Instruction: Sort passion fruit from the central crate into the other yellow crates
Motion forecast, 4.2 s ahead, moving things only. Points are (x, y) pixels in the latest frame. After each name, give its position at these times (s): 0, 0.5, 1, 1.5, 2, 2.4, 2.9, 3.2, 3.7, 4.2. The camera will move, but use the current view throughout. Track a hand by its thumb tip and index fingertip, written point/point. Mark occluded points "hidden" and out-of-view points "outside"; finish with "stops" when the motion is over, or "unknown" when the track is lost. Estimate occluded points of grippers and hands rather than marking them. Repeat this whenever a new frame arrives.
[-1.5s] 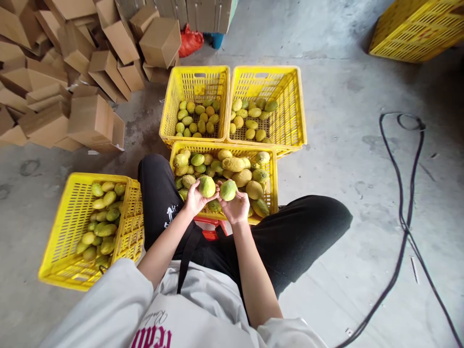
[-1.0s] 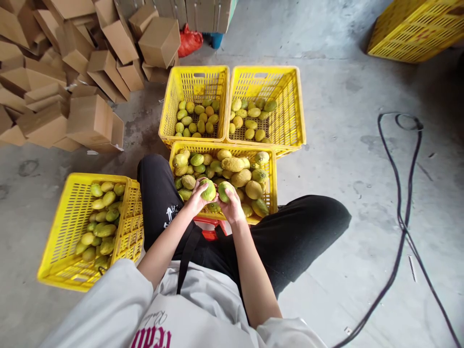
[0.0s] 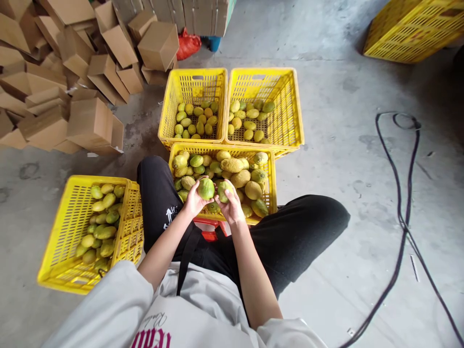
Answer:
left hand: (202, 182)/(208, 174) (201, 180)/(208, 179) (199, 180)/(207, 177) (210, 187)/(209, 182) (204, 182)/(206, 176) (207, 183)/(204, 179) (204, 182)/(200, 177) (211, 187)/(209, 182) stops
right hand: (226, 189)/(228, 183) (231, 187)/(231, 180) (233, 188)/(229, 181) (222, 191)/(227, 179) (236, 187)/(234, 181) (223, 188)/(221, 183) (224, 188)/(224, 184) (219, 191)/(225, 183) (223, 189)/(226, 183) (224, 189)/(223, 185)

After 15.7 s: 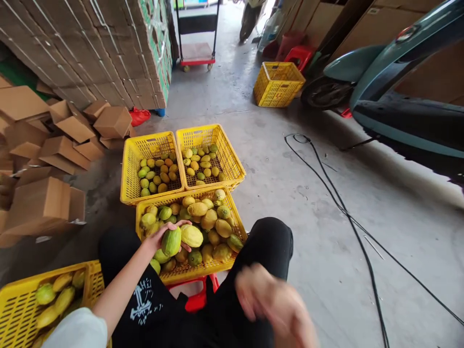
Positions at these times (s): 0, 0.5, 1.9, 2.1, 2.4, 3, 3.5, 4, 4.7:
large green and yellow oval fruit: (171, 241) (166, 263) (169, 230) (173, 222) (179, 228) (172, 221) (172, 227) (173, 228) (181, 249)
large ridged yellowish fruit: (191, 235) (192, 251) (209, 231) (204, 235) (201, 233) (192, 223) (196, 226) (199, 227) (205, 243)
left hand: (174, 229)/(191, 225) (163, 238)/(183, 236) (166, 218)/(170, 208) (167, 209)/(176, 204) (177, 219)/(182, 212) (164, 212)/(173, 210) (169, 215)/(179, 217) (168, 215)/(177, 215) (175, 238)/(180, 229)
right hand: (233, 296)/(226, 260) (190, 259)/(195, 243) (205, 215)/(202, 217) (196, 222)/(199, 226) (198, 222)/(196, 222) (195, 213)/(187, 215) (194, 215)/(188, 218) (196, 216)/(191, 216) (200, 234)/(197, 229)

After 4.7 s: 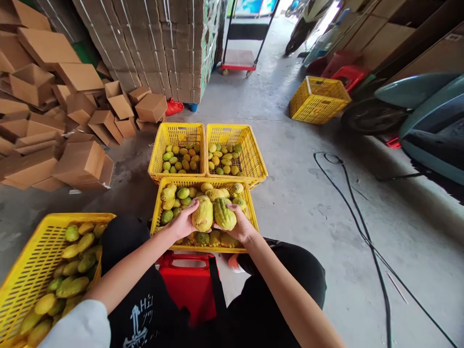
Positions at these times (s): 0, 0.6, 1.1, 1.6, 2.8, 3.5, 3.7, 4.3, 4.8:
large green and yellow oval fruit: (202, 214) (197, 203) (200, 204) (197, 207) (194, 207) (199, 212) (194, 214) (195, 220) (187, 223)
large ridged yellowish fruit: (225, 214) (224, 206) (225, 207) (225, 211) (218, 209) (223, 212) (220, 217) (220, 223) (212, 217)
left hand: (199, 203)/(203, 199) (190, 192)/(199, 193) (198, 192)/(210, 198) (194, 197)/(202, 200) (186, 195)/(202, 201) (193, 202)/(199, 201) (189, 200)/(200, 203) (192, 205)/(203, 204) (182, 210)/(192, 207)
right hand: (223, 204)/(219, 202) (233, 200)/(221, 194) (229, 196)/(220, 196) (226, 199)/(218, 199) (228, 203)/(214, 199) (223, 202)/(216, 203) (226, 201)/(215, 204) (223, 209)/(216, 209) (216, 204)/(206, 204)

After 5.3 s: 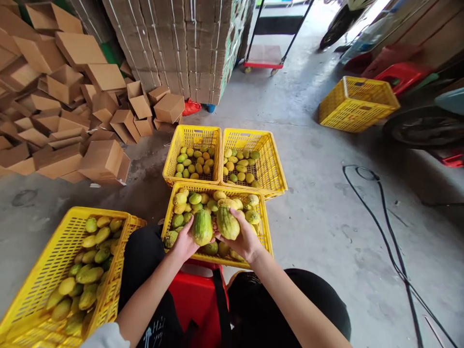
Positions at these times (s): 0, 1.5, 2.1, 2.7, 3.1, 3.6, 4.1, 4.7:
large green and yellow oval fruit: (202, 226) (198, 238) (198, 231) (197, 238) (197, 240) (192, 234) (195, 231) (194, 228)
large ridged yellowish fruit: (228, 222) (226, 240) (229, 239) (226, 238) (224, 242) (226, 243) (223, 239) (226, 236)
left hand: (195, 215)/(206, 215) (204, 228)/(205, 223) (196, 217)/(207, 217) (194, 224)/(207, 221) (195, 227)/(206, 224) (194, 225)/(200, 222) (189, 220)/(202, 220) (188, 218)/(199, 215)
right hand: (227, 208)/(220, 213) (226, 230)/(220, 227) (231, 225)/(222, 223) (234, 229)/(226, 224) (228, 233)/(220, 230) (228, 234)/(222, 230) (233, 233)/(222, 227) (233, 225)/(221, 225)

